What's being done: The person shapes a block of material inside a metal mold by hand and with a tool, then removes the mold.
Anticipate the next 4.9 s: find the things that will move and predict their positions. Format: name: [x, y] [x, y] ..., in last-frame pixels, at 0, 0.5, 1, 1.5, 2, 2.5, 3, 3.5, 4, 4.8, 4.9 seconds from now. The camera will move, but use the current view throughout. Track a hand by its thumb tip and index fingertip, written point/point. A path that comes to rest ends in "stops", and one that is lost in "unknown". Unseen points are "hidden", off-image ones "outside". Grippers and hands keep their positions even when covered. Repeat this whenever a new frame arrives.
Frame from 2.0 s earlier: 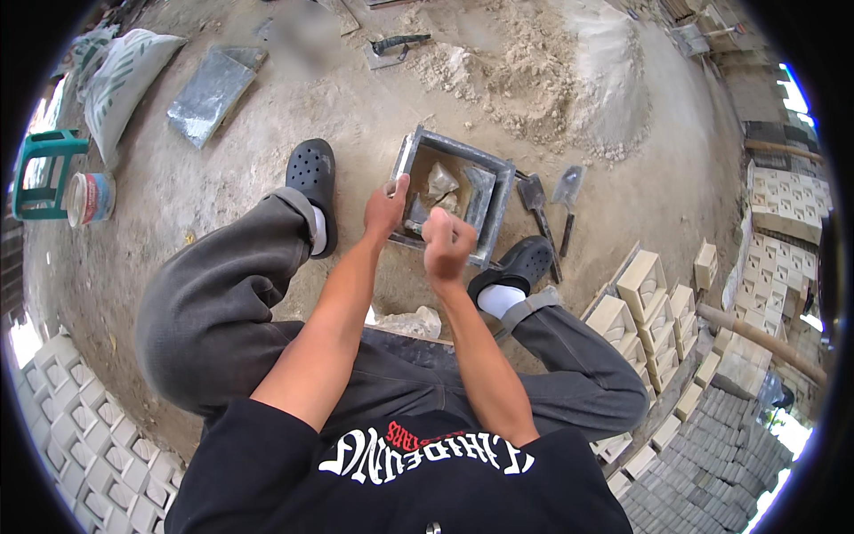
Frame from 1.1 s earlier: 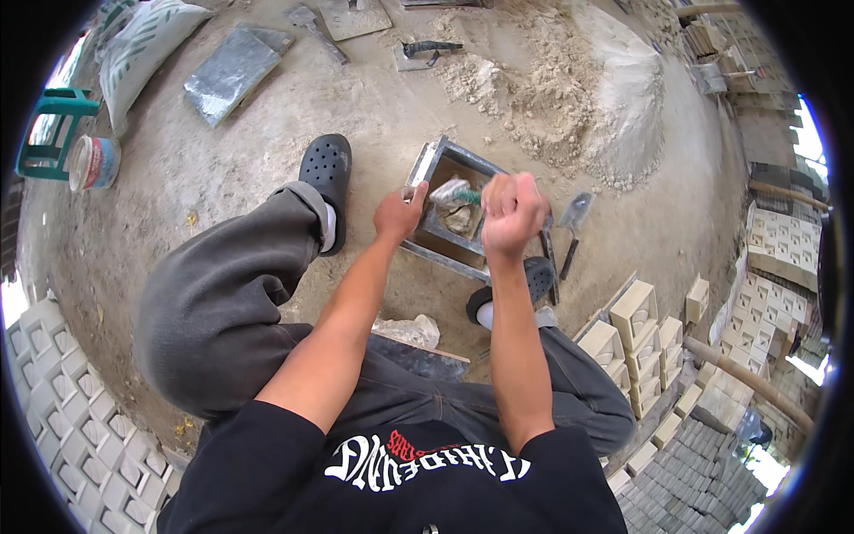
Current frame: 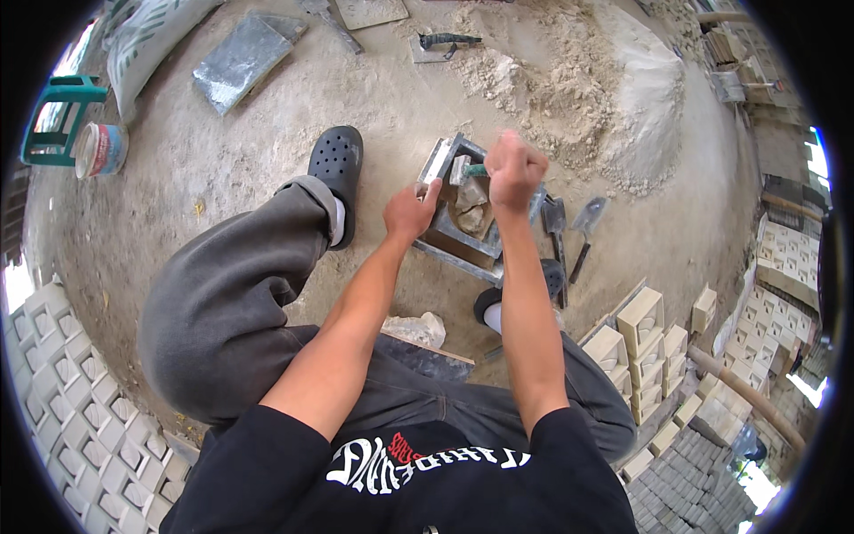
small metal tamping tool with green handle: [472, 171] [473, 191] [476, 188] [467, 191] [475, 192] [469, 205] [477, 198] [469, 212] [483, 202] [507, 172] [505, 176]
right hand: [509, 136]/[502, 171] [494, 165]/[495, 192] [499, 173]/[502, 199] [478, 164]/[483, 194] [501, 163]/[499, 197] [489, 187]/[490, 213] [494, 197]/[494, 222] [487, 190]/[489, 216] [522, 193]/[515, 222] [534, 168]/[534, 193] [530, 172]/[529, 195]

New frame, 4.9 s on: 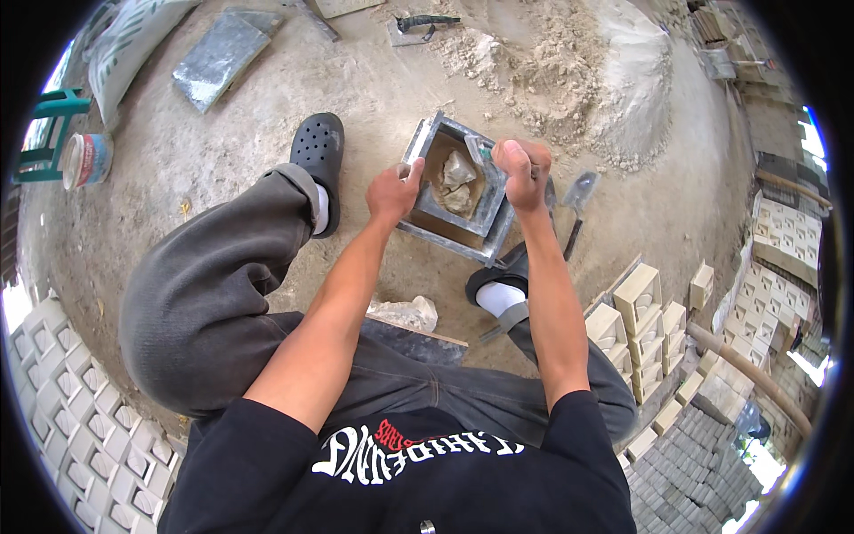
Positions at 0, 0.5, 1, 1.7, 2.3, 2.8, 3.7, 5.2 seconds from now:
small metal tamping tool with green handle: [483, 151] [484, 167] [491, 154] [495, 175] [497, 189] [491, 205] [485, 197] [489, 168]
right hand: [509, 145]/[510, 168] [504, 152]/[507, 179] [514, 138]/[511, 165] [522, 159]/[516, 185] [535, 167]/[515, 191] [528, 186]/[509, 210] [511, 180]/[501, 206] [515, 143]/[512, 172]

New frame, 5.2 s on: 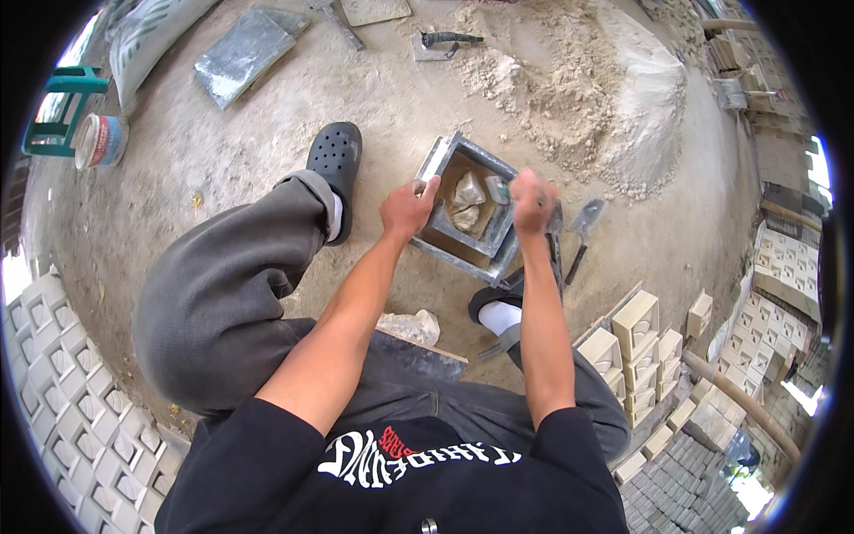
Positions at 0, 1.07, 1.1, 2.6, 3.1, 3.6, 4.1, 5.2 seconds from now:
small metal tamping tool with green handle: [502, 191] [490, 164] [491, 164] [471, 166] [477, 163] [470, 174] [466, 183] [465, 195]
right hand: [528, 169]/[523, 196] [538, 129]/[519, 157] [536, 125]/[519, 156] [507, 151]/[508, 180] [509, 138]/[499, 163] [508, 147]/[503, 182] [494, 156]/[484, 187] [517, 183]/[505, 216]

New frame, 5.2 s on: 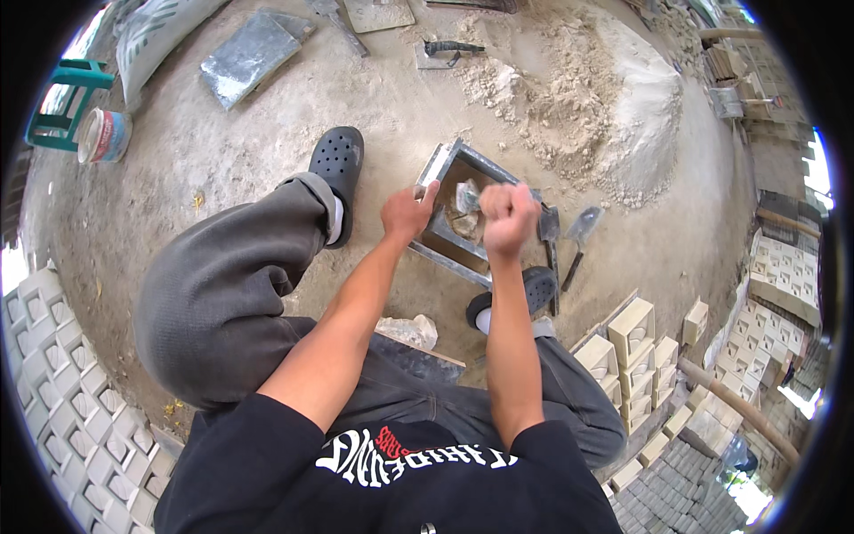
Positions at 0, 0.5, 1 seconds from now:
right hand: [523, 188]/[510, 221] [509, 181]/[498, 215] [524, 163]/[511, 199]

